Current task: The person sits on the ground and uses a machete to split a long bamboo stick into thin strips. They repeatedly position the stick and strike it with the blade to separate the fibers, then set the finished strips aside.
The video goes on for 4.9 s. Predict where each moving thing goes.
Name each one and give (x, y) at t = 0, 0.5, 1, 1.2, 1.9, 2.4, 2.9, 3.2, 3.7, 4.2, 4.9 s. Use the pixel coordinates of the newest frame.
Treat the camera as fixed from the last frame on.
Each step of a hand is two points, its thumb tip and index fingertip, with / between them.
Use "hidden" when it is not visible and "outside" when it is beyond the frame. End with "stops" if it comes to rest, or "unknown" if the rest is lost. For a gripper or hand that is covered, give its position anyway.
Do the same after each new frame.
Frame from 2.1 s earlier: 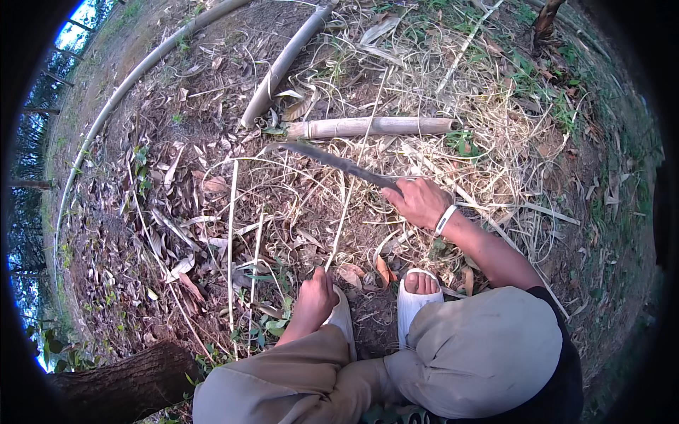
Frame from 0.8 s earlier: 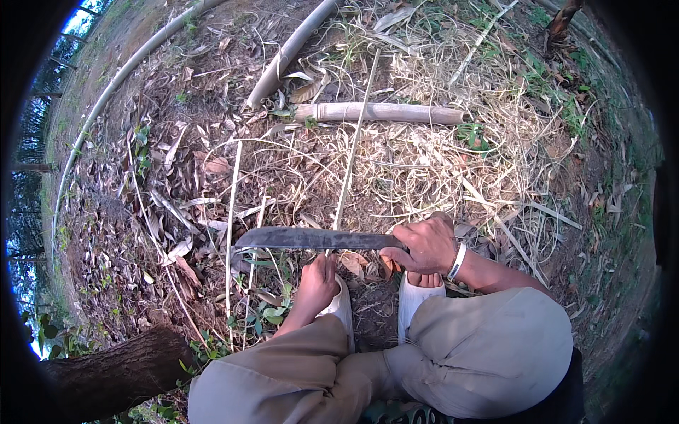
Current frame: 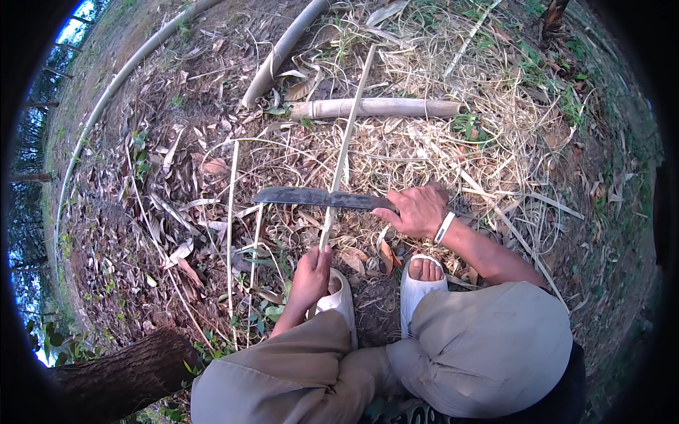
machete with wooden handle: (345, 200) (347, 193) (348, 190) (363, 176) (345, 238) (389, 136) (354, 188) (365, 184) (368, 183) (397, 130) (386, 132)
long flat bamboo strip: (344, 154) (338, 156) (340, 156) (343, 162) (335, 171) (331, 180) (318, 171) (328, 169) (333, 168) (318, 184) (299, 194)
left hand: (326, 248)/(325, 267) (321, 253)/(322, 274) (322, 256)/(320, 274) (316, 270)/(317, 290) (304, 281)/(303, 296) (296, 303)/(296, 315) (285, 286)/(295, 291) (302, 266)/(304, 275) (308, 261)/(317, 274) (283, 283)/(282, 293) (252, 281)/(247, 288)
right hand: (376, 212)/(402, 209) (380, 204)/(401, 197) (379, 210)/(400, 207) (395, 190)/(414, 185) (379, 240)/(399, 225) (415, 155)/(433, 161) (388, 213)/(407, 204) (396, 221)/(403, 206) (400, 214)/(406, 198) (416, 155)/(417, 161) (404, 152)/(408, 152)

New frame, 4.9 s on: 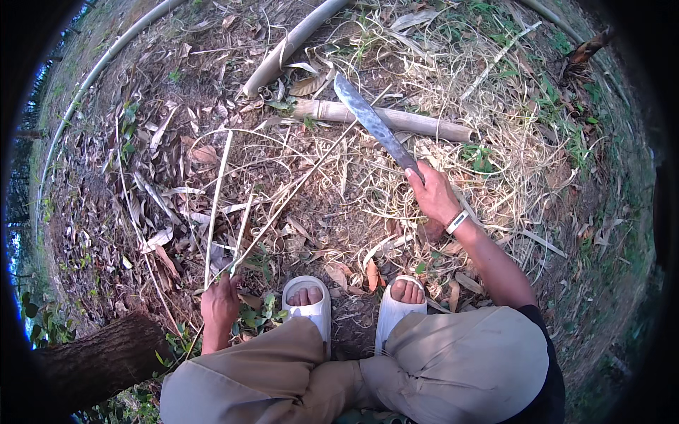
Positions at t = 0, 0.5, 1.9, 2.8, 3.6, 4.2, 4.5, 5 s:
machete with wooden handle: (394, 146) (412, 136) (383, 175) (376, 192) (412, 163) (379, 187) (367, 197) (358, 202)
long flat bamboo strip: (292, 194) (297, 194) (306, 193) (322, 191) (311, 201) (312, 202) (309, 195) (309, 196)
left hand: (233, 279)/(227, 285) (238, 275)/(231, 282) (267, 265)/(256, 271) (301, 245)/(291, 250) (246, 303)/(239, 309) (248, 300)/(241, 307) stops
right hand: (409, 171)/(412, 170) (418, 162)/(421, 173) (400, 208)/(401, 215) (392, 235)/(392, 242) (419, 194)/(419, 205) (392, 215)/(397, 226) (391, 218)/(394, 235) (376, 225)/(383, 240)

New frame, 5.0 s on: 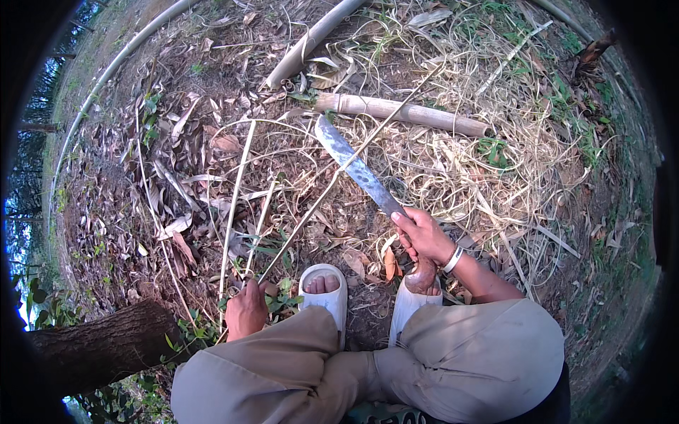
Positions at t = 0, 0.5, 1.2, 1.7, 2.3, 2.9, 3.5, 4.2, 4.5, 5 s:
machete with wooden handle: (377, 192) (418, 150) (412, 152) (392, 158) (371, 174) (363, 184) (352, 188) (370, 185) (387, 172) (374, 184)
left hand: (263, 282)/(254, 289) (267, 277)/(256, 284) (262, 272)/(250, 281) (257, 272)/(246, 281) (258, 268)/(245, 278) (254, 266)/(242, 275) (256, 264)/(244, 272) (280, 248)/(269, 256) (277, 253)/(268, 258) (270, 273)/(258, 271)
right hand: (394, 215)/(400, 230) (424, 175)/(423, 191) (410, 176)/(410, 195) (404, 180)/(406, 200) (386, 192)/(390, 214) (381, 197)/(385, 220) (369, 206)/(375, 230) (380, 212)/(386, 231) (401, 193)/(405, 211) (388, 204)/(392, 223)

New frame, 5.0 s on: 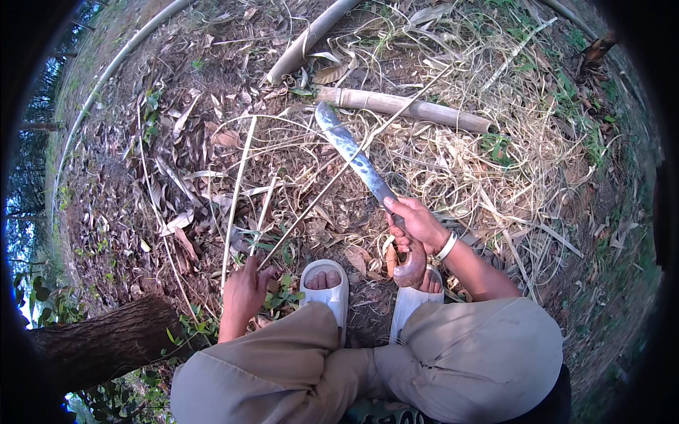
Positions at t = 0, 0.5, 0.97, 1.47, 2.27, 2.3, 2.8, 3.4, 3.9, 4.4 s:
machete with wooden handle: (372, 180) (400, 154) (413, 151) (321, 221) (377, 174) (383, 169) (378, 175) (349, 224) (351, 219) (329, 237)
long flat bamboo strip: (333, 181) (325, 195) (338, 191) (339, 188) (327, 187) (329, 187) (343, 175) (358, 170) (359, 171) (365, 170)
left hand: (269, 270)/(257, 268) (240, 304)/(234, 308) (259, 290)/(254, 296) (275, 281)/(269, 290) (264, 274)/(264, 270) (265, 274)/(264, 270) (274, 266)/(272, 261) (291, 267)/(289, 260) (292, 266)/(291, 258) (300, 266)/(298, 259)
right hand: (387, 200)/(391, 219) (411, 174)/(413, 192) (407, 183)/(410, 202) (355, 238)/(365, 253) (395, 199)/(396, 215) (398, 197)/(399, 213) (395, 211)/(397, 228) (385, 259)/(392, 269) (379, 255)/(381, 266) (364, 277)/(368, 285)

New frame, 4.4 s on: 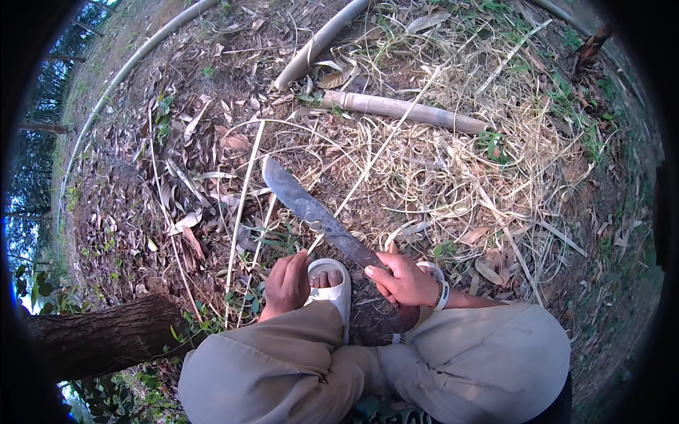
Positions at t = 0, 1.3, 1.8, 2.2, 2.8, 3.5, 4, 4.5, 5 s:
machete with wooden handle: (334, 231) (436, 189) (471, 178) (480, 126) (437, 178) (452, 165) (377, 225) (412, 180) (346, 228)
long flat bamboo strip: (368, 167) (395, 161) (394, 160) (395, 165) (393, 169) (397, 168) (396, 160) (399, 155) (402, 152)
left hand: (306, 259)/(304, 252) (332, 242)/(335, 255) (334, 246)/(330, 262) (329, 241)/(328, 261) (317, 245)/(318, 269) (325, 246)/(324, 268) (326, 238)/(326, 261) (328, 228)/(328, 257) (331, 224)/(334, 252)
right hand: (367, 269)/(372, 279) (430, 194)/(436, 216) (472, 204)/(461, 200) (486, 136)/(482, 154) (450, 195)/(451, 205) (460, 185)/(461, 202) (406, 251)/(415, 256) (423, 209)/(425, 227) (382, 247)/(392, 256)

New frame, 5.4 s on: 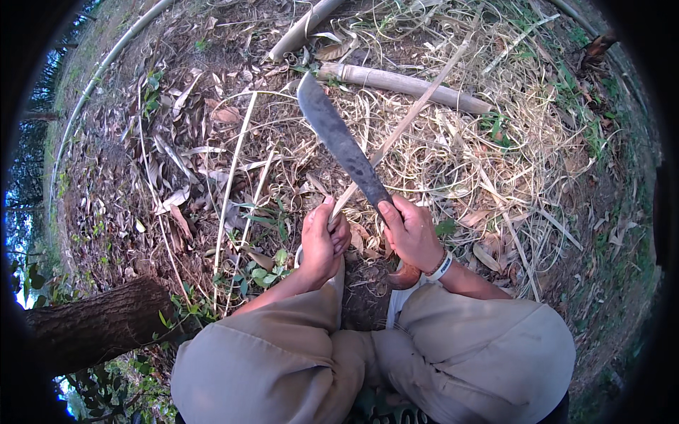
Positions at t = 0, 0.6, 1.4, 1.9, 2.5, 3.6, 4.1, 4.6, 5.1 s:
machete with wooden handle: (361, 172) (430, 137) (383, 192) (379, 185) (352, 210) (408, 146) (410, 141) (327, 204) (512, 155)
long flat bamboo strip: (407, 119) (405, 118) (391, 125) (390, 123) (380, 125) (416, 135) (419, 117) (293, 135) (296, 63)
left hand: (327, 198)/(330, 226) (340, 218)/(328, 241) (326, 219)/(322, 245) (327, 214)/(321, 239) (291, 209)/(324, 228) (360, 230)/(348, 252) (340, 185)/(338, 176) (319, 143)/(330, 128) (342, 71)/(313, 53)
right hand: (379, 209)/(388, 224) (437, 161)/(436, 179) (407, 219)/(417, 225) (400, 216)/(408, 230) (384, 236)/(396, 244) (399, 181)/(402, 183) (395, 204)/(404, 199) (379, 255)/(376, 240) (509, 172)/(502, 159)

